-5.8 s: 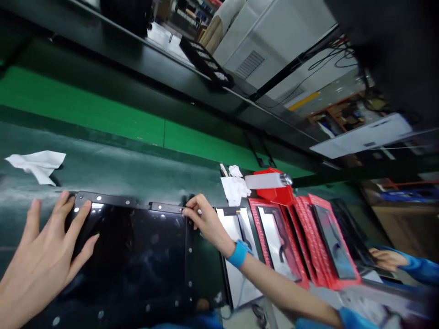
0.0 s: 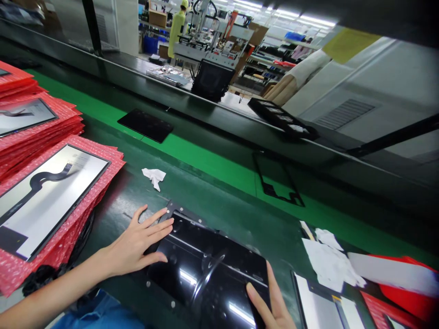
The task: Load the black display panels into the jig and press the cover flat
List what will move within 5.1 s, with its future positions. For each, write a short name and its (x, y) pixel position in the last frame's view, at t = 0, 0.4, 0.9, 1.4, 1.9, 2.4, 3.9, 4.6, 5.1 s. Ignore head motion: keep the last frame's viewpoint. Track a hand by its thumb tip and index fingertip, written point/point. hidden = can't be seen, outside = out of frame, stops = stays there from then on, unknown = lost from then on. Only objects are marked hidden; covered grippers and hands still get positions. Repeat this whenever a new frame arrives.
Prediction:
black display panel: (211, 273) (211, 282) (213, 280) (212, 272) (210, 253) (209, 270) (218, 283) (216, 284) (210, 272)
left hand: (163, 255)/(176, 227) (156, 241)/(172, 223) (155, 255)/(173, 232) (175, 232)/(184, 209) (175, 234)/(186, 208) (153, 259)/(169, 232) (163, 274)/(169, 231) (162, 263)/(164, 236) (167, 250)/(165, 226)
right hand: (254, 278)/(270, 260) (251, 282)/(272, 266) (248, 285)/(264, 263) (255, 254)/(257, 254) (253, 260)/(255, 250) outside/(263, 286) (218, 244)/(219, 238) (324, 297)/(330, 291) outside

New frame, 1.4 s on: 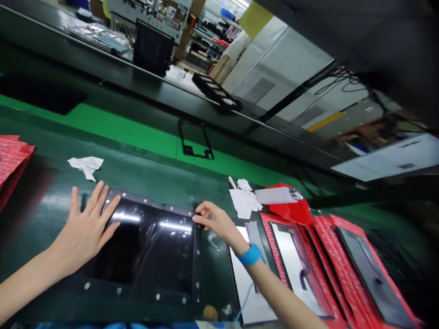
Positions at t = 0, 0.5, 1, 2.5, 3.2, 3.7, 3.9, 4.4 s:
black display panel: (145, 247) (144, 230) (146, 245) (150, 255) (152, 255) (147, 247) (146, 244) (170, 215)
left hand: (118, 220)/(123, 194) (119, 221)/(125, 193) (95, 256)/(110, 222) (109, 265)/(106, 222) (99, 257)/(104, 229) (102, 243)/(104, 218) (104, 238)/(105, 214) (129, 208)/(126, 190)
right hand: (194, 214)/(196, 212) (194, 218)/(194, 210) (194, 277)/(201, 236) (162, 216)/(161, 211) (221, 232)/(223, 227) (266, 268)/(249, 282) (273, 268)/(255, 282) (270, 263)/(254, 281)

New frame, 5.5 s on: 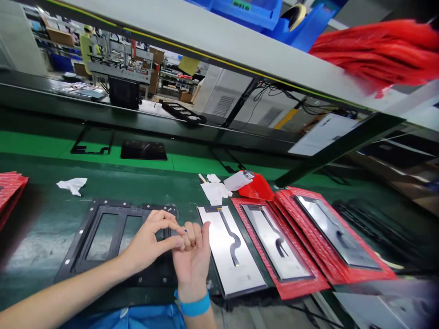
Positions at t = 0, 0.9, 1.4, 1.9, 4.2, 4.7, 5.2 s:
black display panel: (232, 249) (232, 249) (228, 248) (229, 249) (123, 230) (120, 226) (124, 228)
black-bordered cover glass: (93, 140) (72, 134) (100, 175) (127, 218) hidden hidden hidden
left hand: (183, 236)/(185, 235) (117, 141)/(108, 141) unknown

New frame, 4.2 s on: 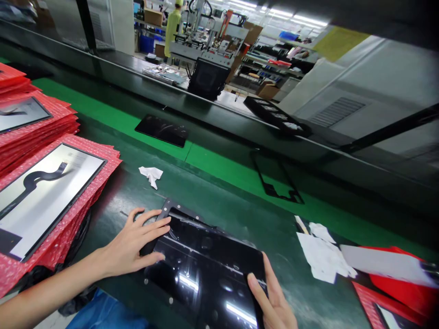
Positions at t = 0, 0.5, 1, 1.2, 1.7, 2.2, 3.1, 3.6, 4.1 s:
black display panel: (209, 272) (208, 266) (208, 266) (206, 272) (210, 276) (208, 275) (201, 264) (195, 264) (195, 259)
left hand: (160, 253)/(171, 227) (162, 253)/(173, 226) (162, 254)/(172, 227) (155, 234)/(166, 217) (156, 247)/(172, 232) (158, 261)/(174, 231) (175, 233)/(183, 205) (151, 255)/(166, 229) (155, 258)/(169, 230)

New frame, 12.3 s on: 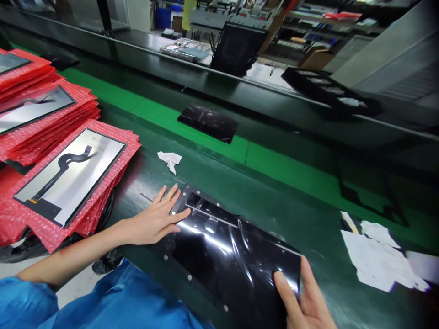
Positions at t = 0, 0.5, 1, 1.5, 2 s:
black display panel: (235, 260) (228, 261) (218, 251) (218, 247) (212, 244)
left hand: (177, 228)/(193, 211) (176, 239)/(193, 211) (193, 217)/(203, 191) (187, 220)/(197, 194) (168, 235)/(188, 219)
right hand: (276, 268)/(302, 258) (275, 270)/(289, 257) (295, 274)/(275, 243) (291, 290)/(270, 258) (261, 319)/(296, 274)

